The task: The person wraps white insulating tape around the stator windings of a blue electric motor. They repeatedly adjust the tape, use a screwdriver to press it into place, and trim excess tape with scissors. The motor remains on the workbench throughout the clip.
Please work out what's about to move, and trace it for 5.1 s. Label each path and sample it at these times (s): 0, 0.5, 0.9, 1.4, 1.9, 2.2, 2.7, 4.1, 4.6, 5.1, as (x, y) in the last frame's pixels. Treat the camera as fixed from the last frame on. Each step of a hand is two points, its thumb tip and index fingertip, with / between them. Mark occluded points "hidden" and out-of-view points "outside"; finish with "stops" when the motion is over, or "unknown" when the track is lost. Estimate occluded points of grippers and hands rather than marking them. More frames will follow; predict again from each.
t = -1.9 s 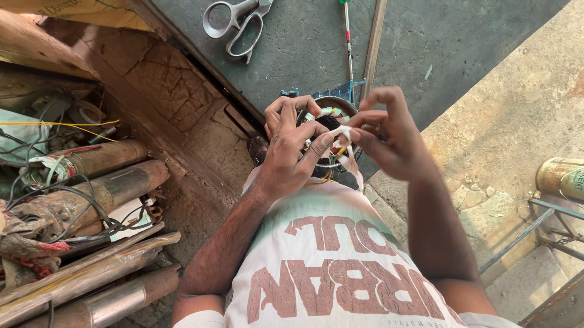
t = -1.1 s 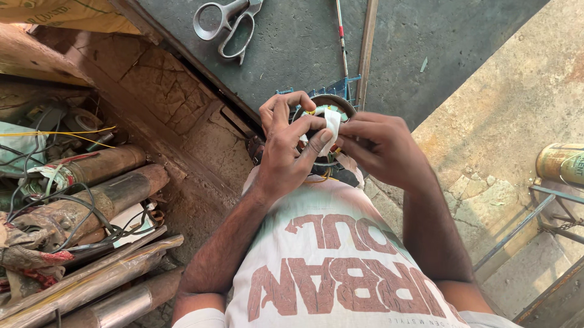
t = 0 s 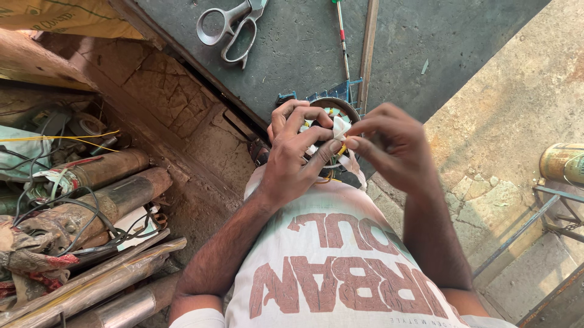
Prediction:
white insulating tape strip: (340, 130) (341, 142) (341, 136) (335, 139) (337, 136) (339, 140) (336, 138) (346, 122) (334, 130) (341, 183)
left hand: (338, 148)/(333, 141) (333, 148)/(329, 146) (335, 147)/(330, 147) (333, 148)/(332, 147) (332, 148)/(329, 153) (330, 148)/(329, 153) (331, 148)/(328, 153) (338, 143)/(334, 135) (336, 160)/(333, 155) (334, 150)/(333, 148)
right hand: (346, 143)/(352, 131) (351, 136)/(350, 133) (348, 140)/(358, 128) (336, 146)/(341, 133) (341, 132)/(343, 128) (347, 145)/(356, 131) (340, 138)/(345, 130) (339, 148)/(347, 139) (345, 140)/(359, 131) (344, 272)/(353, 260)

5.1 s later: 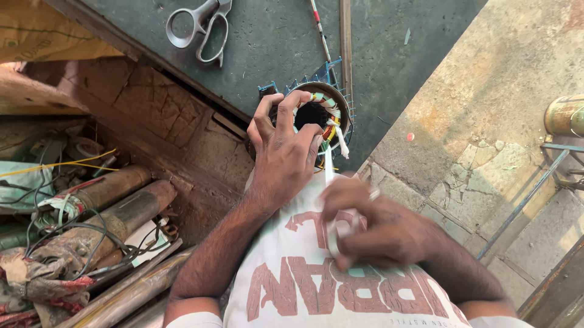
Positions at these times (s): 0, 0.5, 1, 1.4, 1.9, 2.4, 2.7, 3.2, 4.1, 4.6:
white insulating tape strip: (328, 173) (315, 171) (290, 115) (288, 79) (337, 182) (328, 162) (327, 163) (321, 147) (333, 183) (340, 183)
left hand: (320, 139)/(318, 137) (326, 140)/(316, 141) (312, 141)/(315, 141) (314, 142)/(316, 142) (330, 172)/(329, 169) (332, 182)/(330, 180) (332, 178)/(329, 178) (296, 135)/(289, 132) (343, 211)/(345, 206) (345, 213)/(343, 210)
right hand: (343, 264)/(352, 249) (381, 278)/(381, 263) (294, 60)/(305, 83) (263, 12)/(265, 29) (394, 212)/(390, 193) (345, 149)/(341, 145) (339, 149)/(328, 144) (319, 141)/(309, 120) (342, 163)/(341, 154) (338, 175)/(340, 169)

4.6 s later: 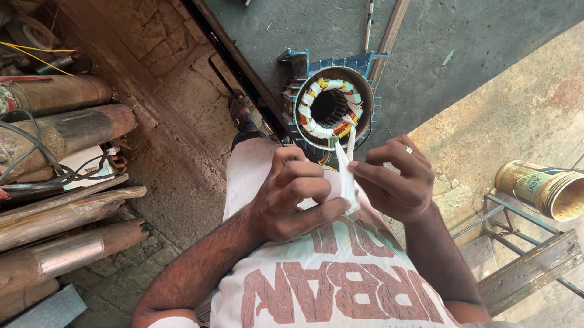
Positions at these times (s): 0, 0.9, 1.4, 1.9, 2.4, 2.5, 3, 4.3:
white insulating tape strip: (346, 180) (348, 170) (343, 163) (357, 161) (333, 174) (324, 176) (295, 182) (340, 230)
left hand: (341, 212)/(344, 210) (337, 169)/(347, 162) (341, 180)/(343, 173) (363, 198)/(344, 165) (332, 205)/(327, 188) (323, 203)/(318, 189) (310, 218)/(309, 189) (413, 288)/(401, 289)
right hand: (343, 171)/(350, 165) (359, 169)/(360, 166) (342, 174)/(341, 162) (360, 158)/(364, 156) (337, 169)/(339, 168) (335, 167)/(336, 165) (330, 138)/(331, 134) (330, 195)/(325, 189)

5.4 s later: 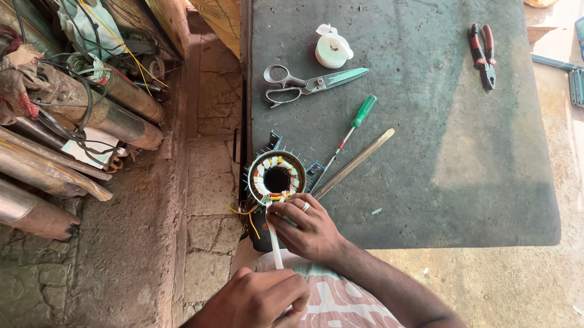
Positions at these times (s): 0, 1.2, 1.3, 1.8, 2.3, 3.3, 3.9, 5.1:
white insulating tape strip: (275, 244) (297, 242) (296, 241) (296, 238) (280, 173) (290, 170) (292, 181) (293, 197)
left hand: (296, 306)/(288, 303) outside/(320, 313) outside/(318, 311) (316, 320)/(327, 305) (265, 190)/(273, 178) (272, 157)/(276, 152) (289, 186)/(284, 177) (290, 223)/(281, 225)
right hand: (272, 226)/(268, 215) (289, 209)/(301, 204) (287, 212)/(300, 208) (286, 209)/(290, 201) (299, 174)/(298, 170) (300, 173)/(300, 163) (299, 184)/(303, 175) (322, 201)/(328, 193)

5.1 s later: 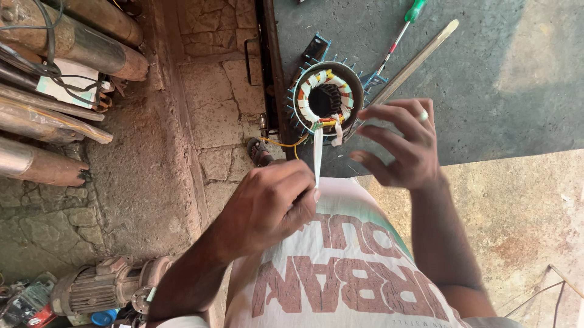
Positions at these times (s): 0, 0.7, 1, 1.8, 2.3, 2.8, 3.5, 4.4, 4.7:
white insulating tape strip: (318, 159) (322, 167) (338, 182) (318, 135) (326, 125) (512, 90) (353, 128) (352, 137) (357, 125)
thin wire lacing needle: hidden hidden hidden hidden hidden hidden hidden (383, 100) (374, 83)
left hand: (320, 193)/(308, 195) (314, 222)/(312, 207) (332, 253)/(335, 243) (321, 127)/(321, 119) (322, 117)/(320, 109) (336, 109)/(333, 97) (332, 105)/(334, 97) (332, 124)/(333, 114) (346, 110)/(350, 105)
right hand: (353, 148)/(361, 138) (320, 157)/(321, 152) (322, 149)/(329, 147) (328, 125)/(327, 114) (320, 176)/(332, 171) outside (362, 99)/(364, 99) (405, 104)/(411, 95) (390, 83)/(398, 75)

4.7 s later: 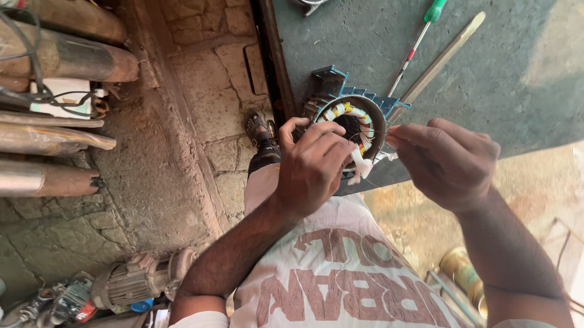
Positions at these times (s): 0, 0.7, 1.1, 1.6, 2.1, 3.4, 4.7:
white insulating tape strip: (360, 166) (366, 138) (365, 140) (364, 139) (361, 136) (364, 149) (374, 154)
thin wire lacing needle: (374, 133) (381, 118) (374, 124) hidden hidden hidden hidden
left hand: (348, 150)/(351, 146) (355, 157)/(360, 153) (356, 148)/(363, 149) (362, 139)/(358, 132) (366, 136)/(357, 124) (361, 134)/(353, 130) (358, 141)/(376, 130)
right hand: (391, 131)/(398, 126) (395, 124)/(401, 109) (387, 131)/(390, 114) (365, 128)/(364, 124) (361, 129)/(367, 125) (370, 132)/(365, 121) (353, 190)/(347, 165)

